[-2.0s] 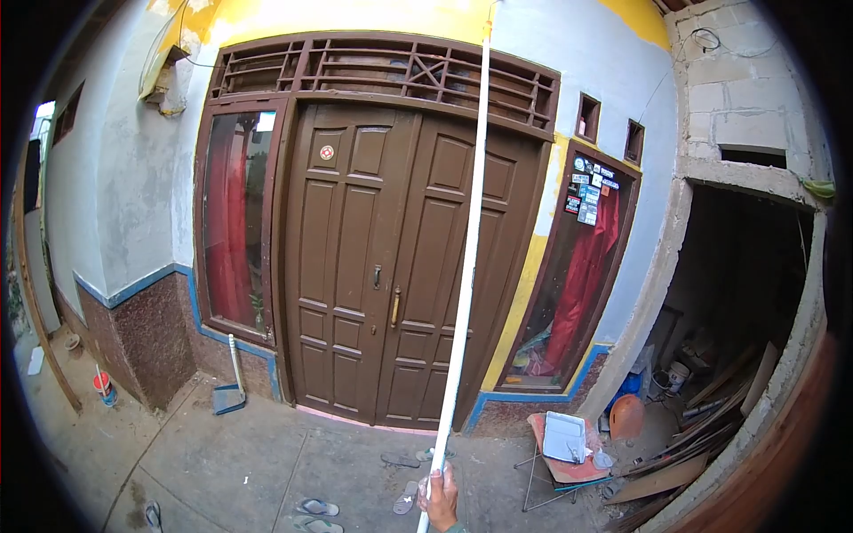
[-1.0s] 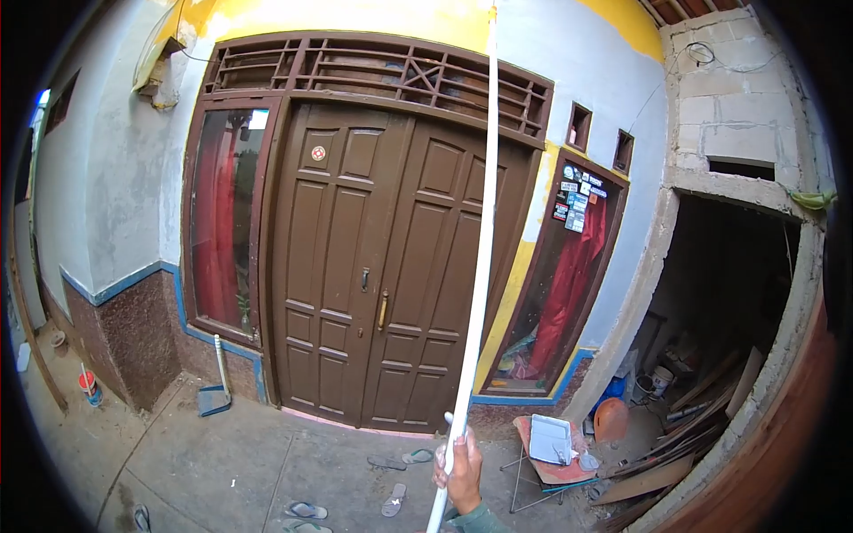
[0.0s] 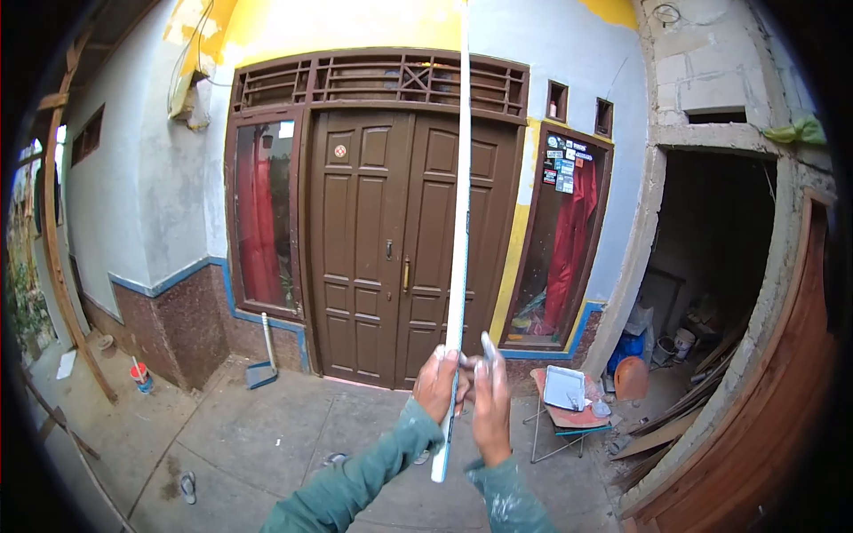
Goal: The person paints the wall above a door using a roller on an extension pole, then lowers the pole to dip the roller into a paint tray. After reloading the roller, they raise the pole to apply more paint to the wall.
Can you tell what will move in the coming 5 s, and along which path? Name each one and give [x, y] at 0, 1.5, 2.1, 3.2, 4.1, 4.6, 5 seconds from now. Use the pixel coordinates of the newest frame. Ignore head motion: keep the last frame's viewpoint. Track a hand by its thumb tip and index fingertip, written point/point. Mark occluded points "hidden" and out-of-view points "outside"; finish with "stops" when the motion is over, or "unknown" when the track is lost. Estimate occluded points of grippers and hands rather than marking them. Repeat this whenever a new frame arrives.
paint roller on white extension pole: [462, 207] [506, 159] [484, 143] [422, 156] [434, 232] [432, 258] [438, 271]
left hand: [452, 350]/[462, 365] [506, 203]/[478, 166] [485, 207]/[464, 168] [431, 287]/[413, 245] [432, 399]/[416, 361] [425, 440]/[408, 406] [429, 460]/[413, 430]
right hand: [485, 365]/[489, 341] [516, 453]/[513, 385] [475, 448]/[481, 389] [388, 482]/[410, 449] outside/[418, 510] outside/[412, 530] outside

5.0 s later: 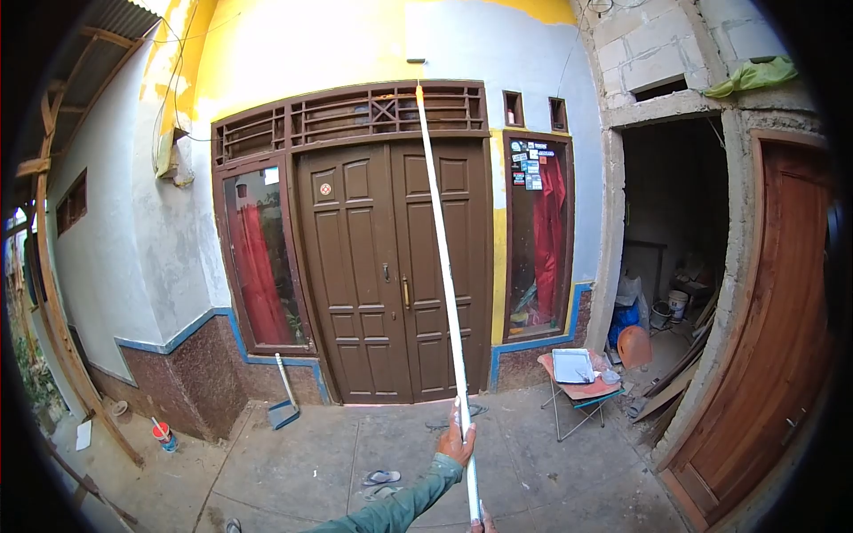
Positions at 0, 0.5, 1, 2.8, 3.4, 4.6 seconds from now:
paint roller on white extension pole: [446, 273] [447, 283] [450, 291] [449, 299] stops
left hand: [473, 428]/[454, 407] [475, 445]/[456, 423] [476, 455]/[456, 433] [475, 470]/[455, 445] stops
right hand: [476, 522]/[478, 510] outside/[477, 525] outside/[483, 532] outside stops

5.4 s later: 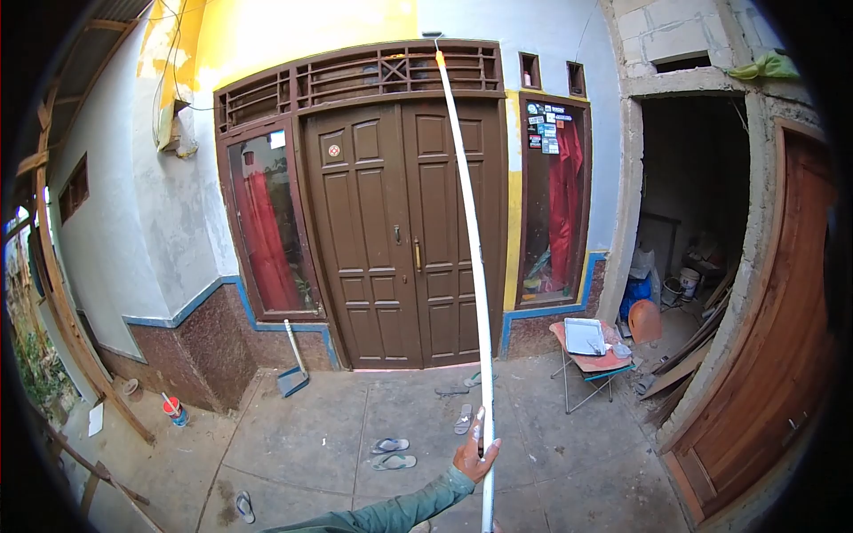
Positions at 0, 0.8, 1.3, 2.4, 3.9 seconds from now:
paint roller on white extension pole: [476, 260] [472, 254] [474, 258] [489, 165] [491, 121]
left hand: [498, 443]/[475, 414] [492, 437]/[470, 410] [494, 441]/[474, 414] [490, 389]/[476, 358] [472, 394]/[463, 371]
right hand: outside/[490, 523] [482, 527]/[485, 517] [485, 531]/[490, 519] [526, 365]/[536, 340] [541, 302]/[544, 280]

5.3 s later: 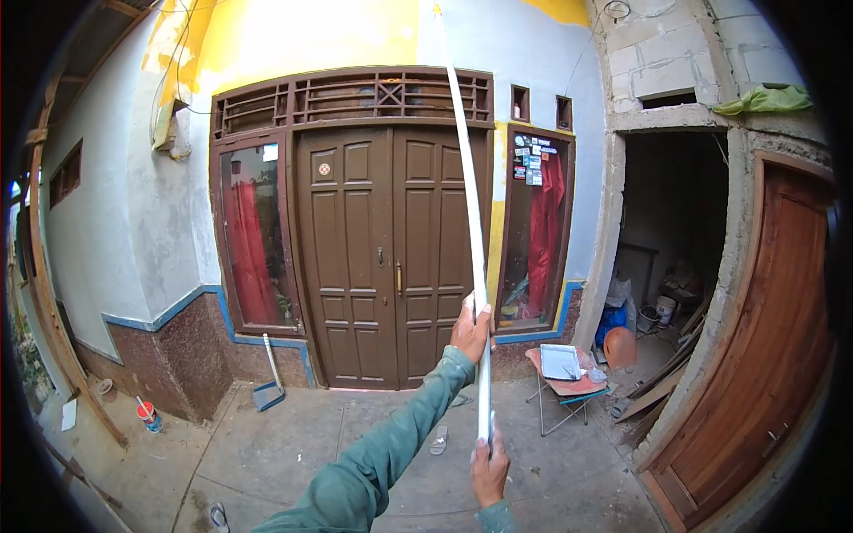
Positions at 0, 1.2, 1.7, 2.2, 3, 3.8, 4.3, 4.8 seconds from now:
paint roller on white extension pole: [472, 200] [451, 221] [448, 255] [446, 273] [447, 291] [467, 283] [471, 242] [450, 179]
left hand: [488, 306]/[484, 296] [467, 349]/[463, 339] [467, 411]/[465, 409] [466, 450]/[462, 449] [469, 479]/[464, 476] [486, 469]/[485, 462] [489, 400]/[488, 397] [460, 271]/[461, 268]
right hand: [483, 440]/[494, 421] [467, 430]/[477, 413] [465, 484]/[471, 474] [460, 517]/[468, 505] outside/[478, 530] outside/[487, 525] [486, 480]/[489, 470] [458, 358]/[460, 354]

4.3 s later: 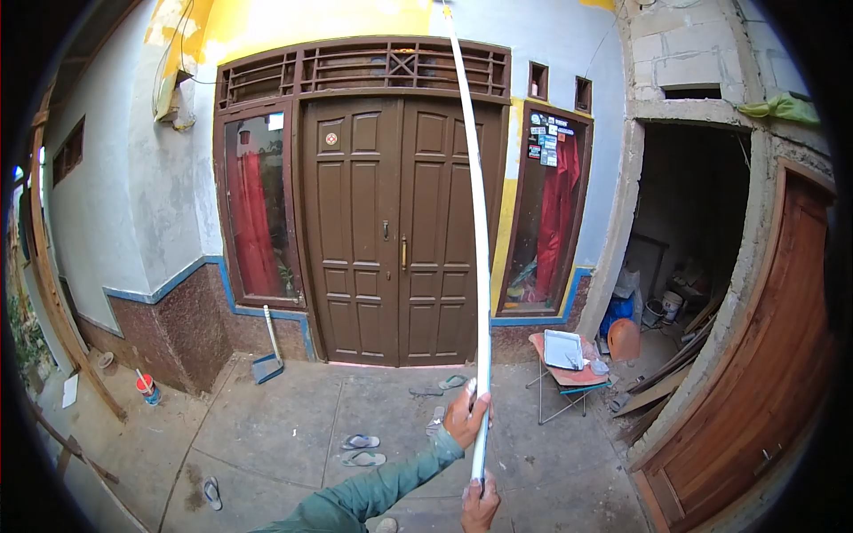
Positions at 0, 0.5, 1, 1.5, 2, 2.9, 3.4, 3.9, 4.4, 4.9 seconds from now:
paint roller on white extension pole: [480, 220] [459, 150] [454, 153] [483, 148] [472, 160] [460, 201] [462, 198] [470, 149] [471, 157] [476, 128]
left hand: [487, 395]/[487, 391] [465, 251]/[467, 247] [460, 247]/[461, 244] [491, 241]/[488, 239] [482, 326]/[483, 326] [470, 408]/[475, 412] [468, 422]/[471, 423] [478, 360]/[475, 363] [485, 374]/[482, 377] [491, 341]/[487, 342]
right hand: [478, 479]/[482, 467] [458, 346]/[460, 341] [479, 300]/[477, 294] [482, 161]/[483, 150] [470, 186]/[472, 173] [462, 255]/[468, 238] [466, 250]/[471, 229] [470, 164]/[474, 147] [472, 179]/[473, 163] [474, 139]/[476, 127]

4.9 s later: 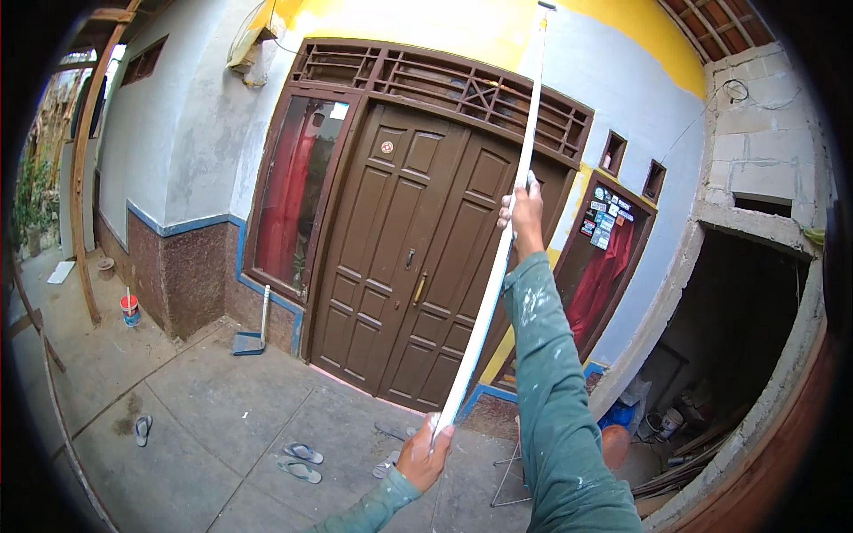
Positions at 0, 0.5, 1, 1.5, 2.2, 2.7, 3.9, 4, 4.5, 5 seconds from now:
paint roller on white extension pole: [524, 171] [506, 215] [486, 258] [490, 248] [486, 253] [491, 231] [472, 255] [475, 249] [462, 284] [459, 291]
left hand: [448, 432]/[445, 430] [430, 462]/[428, 463] [398, 517]/[396, 510] [399, 509]/[398, 504] [401, 516]/[399, 508] [403, 516]/[391, 505] [393, 512]/[382, 509] [396, 506]/[385, 506] outside/[369, 530] outside
right hand: [519, 186]/[528, 174] [501, 239]/[512, 223] [466, 324]/[481, 304] [476, 298]/[488, 279] [476, 290]/[485, 273] [486, 256]/[493, 240] [466, 297]/[475, 279] [470, 286]/[479, 269] [443, 347]/[455, 329] [439, 360]/[452, 340]

